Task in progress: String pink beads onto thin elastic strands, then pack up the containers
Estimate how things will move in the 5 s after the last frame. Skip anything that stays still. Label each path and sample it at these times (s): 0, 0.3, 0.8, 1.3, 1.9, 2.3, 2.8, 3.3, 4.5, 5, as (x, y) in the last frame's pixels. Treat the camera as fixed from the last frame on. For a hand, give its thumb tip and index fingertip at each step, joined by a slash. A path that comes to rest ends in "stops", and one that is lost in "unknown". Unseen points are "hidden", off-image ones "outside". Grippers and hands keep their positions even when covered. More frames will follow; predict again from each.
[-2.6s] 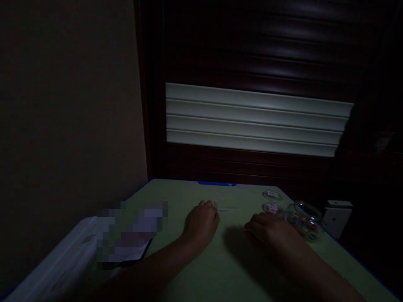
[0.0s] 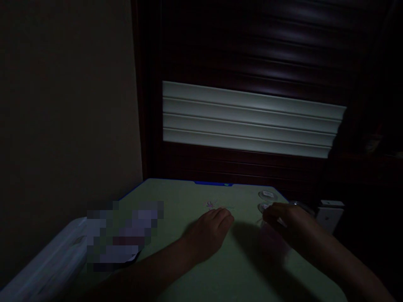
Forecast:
left hand: (228, 224)/(232, 224) (227, 223)/(231, 225) (228, 224)/(231, 225) (227, 224)/(229, 227) (225, 223)/(226, 226) (205, 209)/(208, 213) (211, 210)/(213, 212) (209, 209)/(211, 213) (230, 223)/(233, 228) (235, 230)/(239, 236)
right hand: (270, 218)/(268, 229) (286, 222)/(282, 231) (292, 226)/(295, 237) (268, 216)/(263, 223) (245, 229)/(242, 237) (244, 229)/(241, 237) (244, 229)/(242, 238) (245, 231)/(244, 239) (252, 219)/(245, 223) (248, 231)/(241, 234)

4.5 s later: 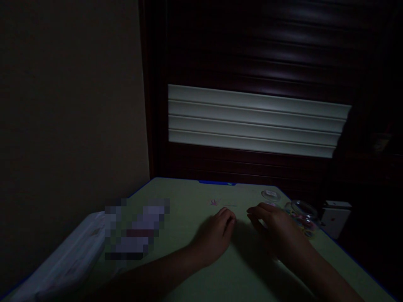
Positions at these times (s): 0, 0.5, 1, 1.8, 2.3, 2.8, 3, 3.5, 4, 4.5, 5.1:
left hand: (233, 220)/(236, 224) (238, 227)/(241, 232) (237, 228)/(241, 233) (239, 233)/(242, 236) (239, 234)/(242, 238) (239, 234)/(242, 238) (239, 235)/(242, 238) (230, 228)/(233, 232) (221, 213)/(222, 218) stops
right hand: (254, 216)/(247, 220) (250, 227)/(244, 231) (251, 228)/(247, 236) (276, 217)/(271, 224) (290, 221)/(289, 231) (295, 226)/(295, 235) (290, 221)/(286, 228) (254, 225)/(254, 237) (251, 225)/(252, 236) stops

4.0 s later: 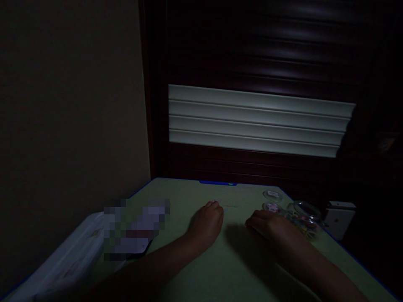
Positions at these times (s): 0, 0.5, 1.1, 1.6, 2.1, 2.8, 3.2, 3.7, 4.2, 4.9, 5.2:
left hand: (221, 214)/(223, 219) (222, 211)/(221, 217) (223, 212)/(223, 217) (224, 211)/(223, 217) (223, 211)/(222, 218) (225, 209)/(227, 214) (232, 215)/(237, 218) (234, 216)/(238, 219) (235, 219)/(239, 221) stops
right hand: (253, 227)/(253, 238) (252, 227)/(254, 239) (252, 227)/(252, 238) (253, 229)/(254, 240) (254, 229)/(255, 240) (254, 227)/(252, 236) (253, 225)/(244, 221) (252, 226)/(246, 229) (255, 223)/(247, 228) (293, 221)/(290, 230) (300, 227)/(298, 235)

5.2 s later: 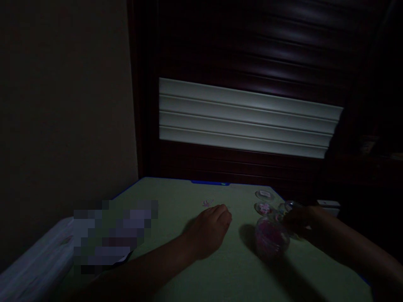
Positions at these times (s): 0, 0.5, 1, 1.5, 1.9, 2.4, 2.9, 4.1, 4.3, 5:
thin pale strand: hidden hidden hidden hidden hidden hidden (235, 214) (240, 223) (248, 217) hidden
left hand: (228, 221)/(229, 225) (226, 218)/(227, 222) (214, 211)/(214, 217) (212, 214)/(213, 221) (213, 213)/(214, 218) (216, 212)/(219, 215) (224, 217)/(230, 217) (232, 224)/(235, 224) (232, 223)/(235, 223) (229, 221)/(233, 222)
right hand: (291, 228)/(289, 236) (283, 219)/(278, 226) (253, 223)/(249, 233) (256, 224)/(247, 230) (253, 222)/(245, 228) (254, 222)/(249, 231) (253, 223)/(239, 216) (253, 224)/(253, 236) (262, 219)/(259, 229) (279, 225)/(278, 234)

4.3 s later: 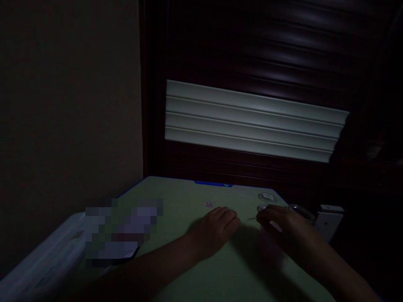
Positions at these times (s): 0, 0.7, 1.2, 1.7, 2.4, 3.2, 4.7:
left hand: (235, 224)/(238, 224) (233, 222)/(236, 223) (228, 219)/(232, 220) (213, 205)/(216, 209) (198, 206)/(202, 210) (199, 206)/(202, 209) (232, 220)/(236, 226)
right hand: (265, 222)/(262, 231) (283, 228)/(281, 237) (272, 219)/(266, 223) (262, 221)/(258, 230) (263, 222)/(262, 234) (261, 224)/(263, 237) (261, 222)/(256, 229)

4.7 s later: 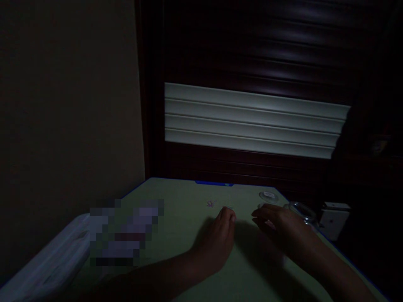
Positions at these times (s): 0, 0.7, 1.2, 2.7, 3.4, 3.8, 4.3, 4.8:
left hand: (232, 219)/(236, 225) (237, 223)/(239, 229) (237, 224)/(241, 230) (240, 227)/(243, 234) (198, 202)/(201, 206) (200, 202)/(201, 206) stops
right hand: (260, 220)/(255, 227) (255, 232)/(249, 236) (259, 225)/(261, 239) (266, 217)/(262, 220) (256, 216)/(251, 221) (256, 218)/(254, 228) (256, 220)/(255, 230) (252, 224)/(251, 236)

